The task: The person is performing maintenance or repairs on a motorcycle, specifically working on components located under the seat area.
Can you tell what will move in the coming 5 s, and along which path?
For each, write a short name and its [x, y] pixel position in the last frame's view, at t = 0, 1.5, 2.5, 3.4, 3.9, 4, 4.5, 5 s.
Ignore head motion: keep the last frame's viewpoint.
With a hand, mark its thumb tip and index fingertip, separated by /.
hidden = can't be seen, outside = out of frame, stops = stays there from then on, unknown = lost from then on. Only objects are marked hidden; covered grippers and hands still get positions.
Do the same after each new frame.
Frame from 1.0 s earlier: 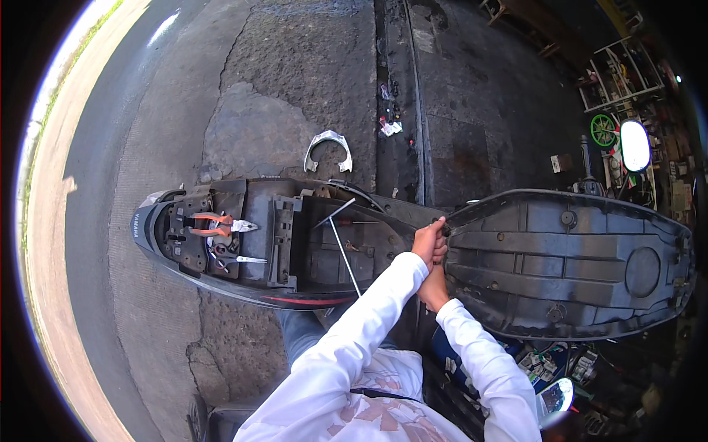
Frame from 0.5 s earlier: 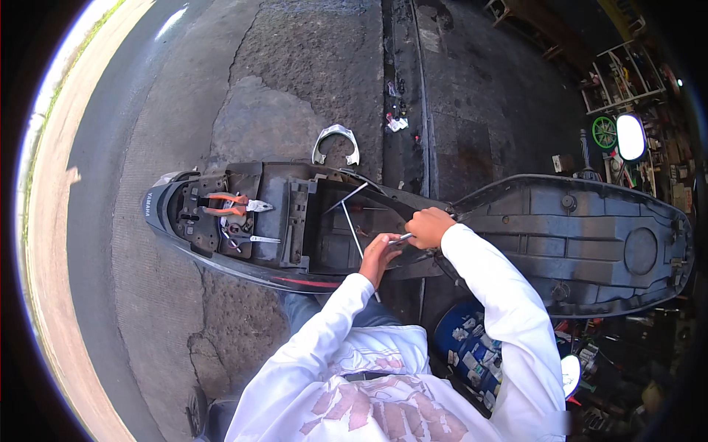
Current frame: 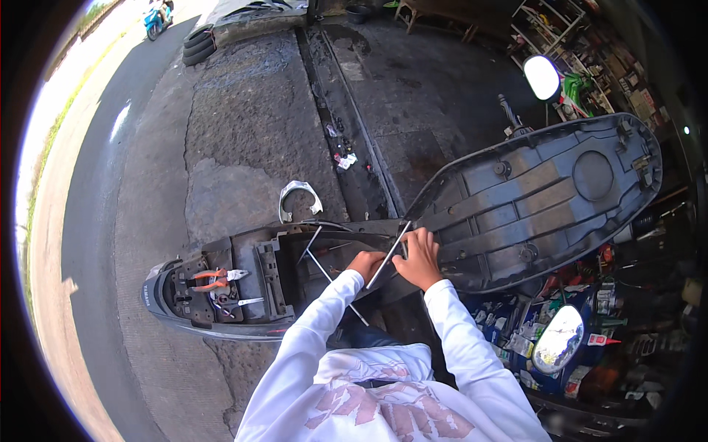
left hand: [384, 263]/[388, 258] [386, 264]/[387, 261] [397, 258]/[395, 254] [390, 252]/[390, 254] [399, 248]/[397, 255] stops
right hand: [395, 259]/[403, 243] [395, 240]/[397, 237] [371, 269]/[376, 263] [386, 261]/[397, 255] [418, 254]/[431, 241] [412, 264]/[420, 251] [404, 252]/[412, 261] [401, 277]/[404, 304]

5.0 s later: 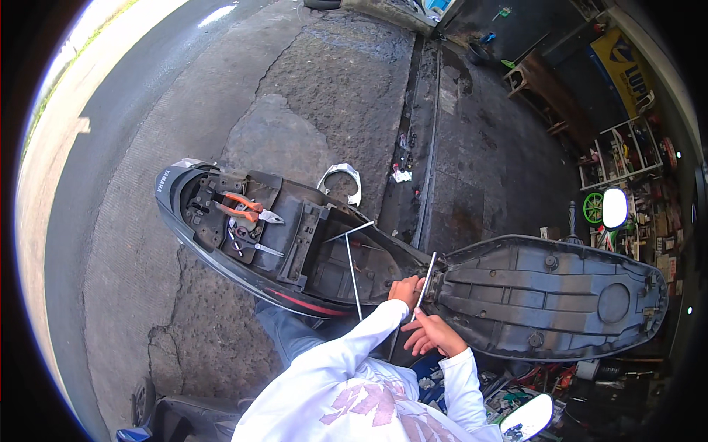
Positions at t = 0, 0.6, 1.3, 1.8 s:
metal T-handle socket wrench: [424, 287] [420, 296] [427, 303] [430, 292]
right hand: [424, 306]/[409, 331] [402, 336]/[420, 359] [444, 321]/[444, 326] [413, 312]/[410, 339]

